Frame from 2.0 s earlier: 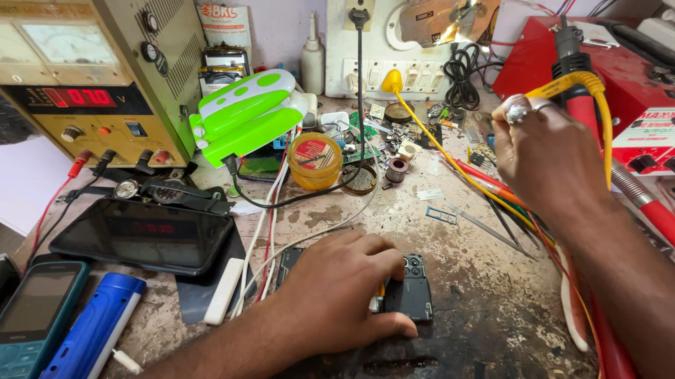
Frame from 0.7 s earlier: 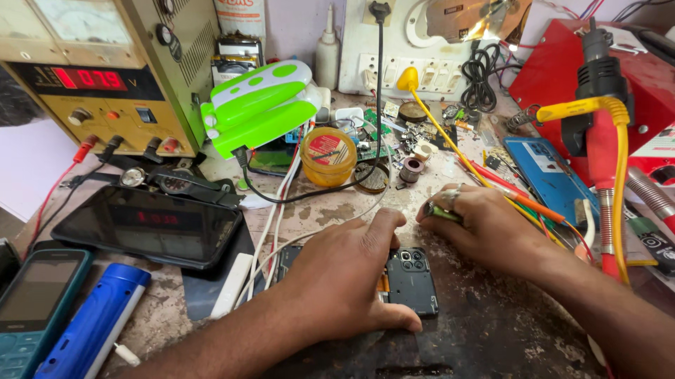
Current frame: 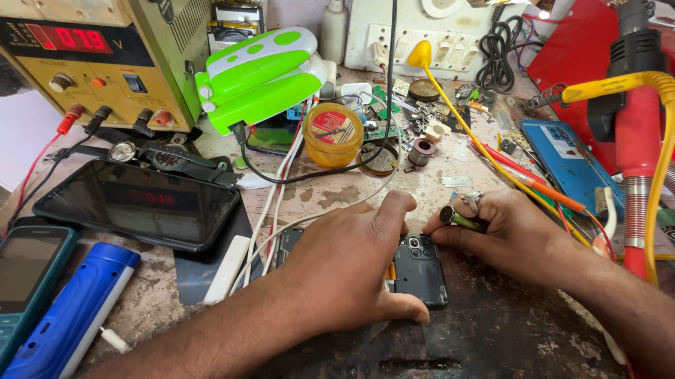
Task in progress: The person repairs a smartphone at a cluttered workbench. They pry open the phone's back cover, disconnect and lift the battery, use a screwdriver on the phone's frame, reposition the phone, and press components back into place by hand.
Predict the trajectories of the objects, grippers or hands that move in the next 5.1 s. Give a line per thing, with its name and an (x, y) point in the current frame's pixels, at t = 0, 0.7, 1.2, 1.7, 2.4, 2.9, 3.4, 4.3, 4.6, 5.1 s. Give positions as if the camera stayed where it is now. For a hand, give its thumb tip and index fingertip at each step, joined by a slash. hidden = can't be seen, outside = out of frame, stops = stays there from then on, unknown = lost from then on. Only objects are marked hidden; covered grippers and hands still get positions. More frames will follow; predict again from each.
green precision screwdriver: (466, 222) (510, 173) (483, 174) (472, 186) (468, 185) (466, 187) (464, 190) (468, 196) (466, 195) (459, 194)
left hand: (422, 322)/(403, 208) (426, 325)/(422, 215) (416, 323)/(408, 221) (417, 324)/(410, 218) (416, 324)/(409, 218) (417, 324)/(410, 219) (417, 322)/(411, 218) (416, 325)/(411, 253) (414, 325)/(394, 240) (422, 320)/(389, 224)
right hand: (435, 237)/(429, 230) (505, 166)/(489, 176) (471, 203)/(510, 117) (462, 218)/(490, 135) (457, 218)/(486, 139) (455, 219)/(483, 139) (457, 218)/(485, 146) (460, 209)/(455, 190) (457, 212)/(474, 165) (452, 223)/(480, 169)

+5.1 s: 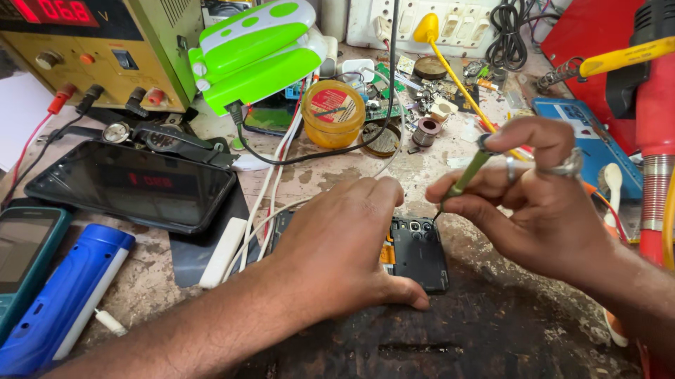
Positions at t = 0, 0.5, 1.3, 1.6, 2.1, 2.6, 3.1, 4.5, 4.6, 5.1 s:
green precision screwdriver: (465, 177) (464, 174) (439, 171) (436, 185) (434, 192) (436, 192) (461, 155) (452, 167) (446, 173) (441, 171)
left hand: (424, 305)/(392, 208) (421, 308)/(390, 225) (381, 313)/(370, 217) (395, 307)/(377, 221) (397, 307)/(381, 220) (400, 311)/(384, 216) (399, 312)/(420, 212) (395, 312)/(406, 210) (396, 310)/(406, 214) (389, 310)/(407, 211)
right hand: (458, 208)/(487, 150) (450, 204)/(483, 137) (417, 186)/(423, 184) (419, 203)/(420, 203) (418, 211)/(414, 214) (424, 208)/(416, 208) (464, 177)/(512, 93) (443, 190)/(472, 148) (438, 196)/(453, 157) (436, 201)/(429, 181)

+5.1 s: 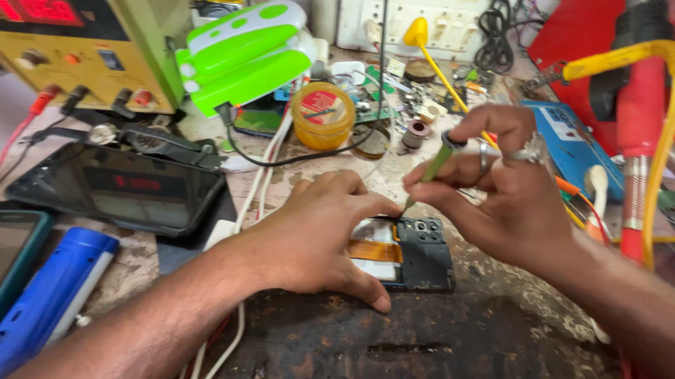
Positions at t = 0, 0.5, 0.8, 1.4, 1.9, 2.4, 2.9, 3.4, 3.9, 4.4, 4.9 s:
opened black smartphone: (368, 251) (362, 251) (367, 252) (371, 250) (369, 249) (370, 228) stops
green precision screwdriver: (430, 173) (422, 175) (426, 178) (438, 144) (416, 184) (436, 218) (434, 229) (432, 192) (444, 182) (441, 186) (444, 192)
left hand: (380, 311)/(397, 213) (378, 314)/(390, 213) (384, 312)/(372, 204) (389, 309)/(370, 185) (373, 305)/(366, 200) (382, 283)/(363, 202) (383, 284)/(364, 198) (383, 284)/(365, 201) (380, 285)/(363, 201) (380, 287)/(366, 198) (380, 287)/(368, 196)
right hand: (425, 203)/(419, 182) (418, 206)/(425, 150) (423, 205)/(445, 143) (429, 171)/(455, 99) (403, 193)/(407, 181) (434, 239)/(420, 226) (428, 250)/(419, 240) (440, 217)/(424, 207) (453, 204)/(468, 127) (450, 207)/(470, 139) (451, 215)/(477, 154)

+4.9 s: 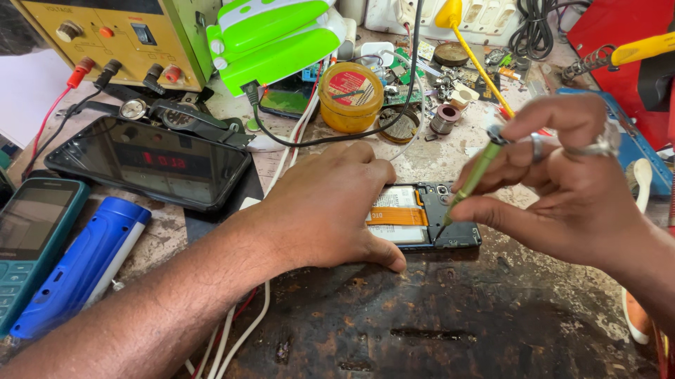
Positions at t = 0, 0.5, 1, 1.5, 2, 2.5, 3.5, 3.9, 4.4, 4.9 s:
opened black smartphone: (387, 217) (383, 217) (376, 227) (379, 227) (376, 227) (376, 230) (387, 242) (400, 238) (392, 224) (393, 225)
green precision screwdriver: (471, 181) (483, 188) (470, 204) (459, 212) (447, 225) (440, 210) (486, 203) (483, 220) (476, 237) (479, 240)
left hand: (399, 274)/(391, 183) (394, 275)/(389, 182) (375, 280)/(379, 179) (396, 198)/(392, 164) (379, 184)/(381, 179) (378, 182)/(379, 181) (434, 186)/(439, 194) (437, 298)/(440, 194) (424, 276)/(422, 158) (424, 275)/(424, 156)
right hand: (477, 205)/(510, 141) (460, 222)/(473, 201) (443, 241)/(473, 202) (445, 245)/(481, 202) (447, 251)/(472, 209) (435, 250)/(446, 187) (459, 199)/(465, 186) (475, 242)/(466, 227) (468, 262)/(459, 250) (476, 261)/(457, 248)

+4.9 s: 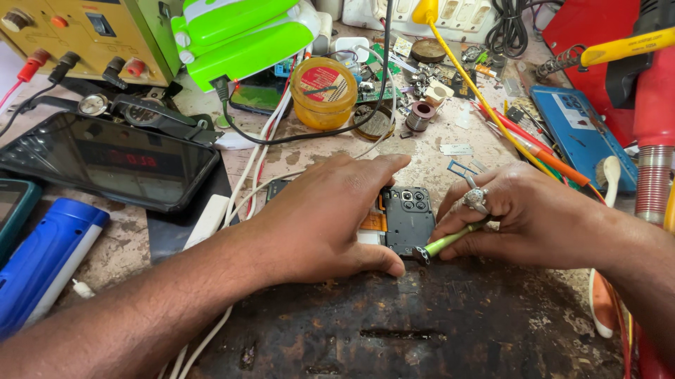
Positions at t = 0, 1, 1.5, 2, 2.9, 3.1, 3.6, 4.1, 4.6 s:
opened black smartphone: (370, 223) (361, 210) (358, 207) (358, 206) (360, 205) (361, 204) (361, 205) (358, 206) (333, 202)
green precision screwdriver: (456, 237) (489, 124) (481, 126) (455, 156) (448, 163) (451, 163) (447, 170) (455, 196) (452, 194)
left hand: (401, 274)/(401, 154) (391, 256)/(384, 161) (391, 247)/(381, 153) (391, 250)/(383, 155) (392, 250)/(383, 158) (393, 251)/(384, 159) (393, 251)/(385, 159) (390, 249)/(383, 162) (385, 247)/(393, 239)
right hand: (453, 258)/(435, 246) (484, 142)/(560, 39) (455, 175)/(525, 53) (442, 202)/(487, 83) (436, 212)/(433, 168) (440, 213)/(433, 185) (442, 206)/(432, 158) (469, 211)/(496, 161) (459, 205)/(495, 156)

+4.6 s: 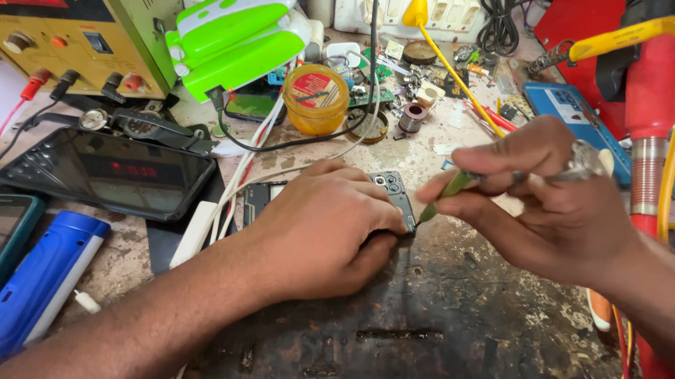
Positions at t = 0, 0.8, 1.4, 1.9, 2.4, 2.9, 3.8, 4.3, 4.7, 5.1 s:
opened black smartphone: (330, 205) (329, 212) (341, 210) (348, 208) (339, 216) (375, 189) (389, 217) (324, 123) (396, 204) (393, 236)
green precision screwdriver: (445, 193) (440, 188) (447, 195) (470, 139) (496, 139) hidden hidden hidden (482, 165) (482, 165)
left hand: (383, 248)/(392, 240) (380, 269)/(375, 255) (377, 237)/(390, 201) (384, 232)/(396, 192) (356, 264)/(345, 176) (393, 231)/(368, 132) (407, 181)/(409, 184) (303, 90)/(309, 88) (388, 157)/(328, 56) (388, 288)/(391, 162)
right hand: (454, 203)/(482, 154) (431, 223)/(446, 145) (440, 227)/(456, 164) (466, 158)/(470, 120) (479, 157)/(504, 164) (439, 185)/(421, 183) (449, 172)/(432, 154) (443, 161)/(436, 102) (410, 259)/(397, 154) (411, 291)/(387, 201)

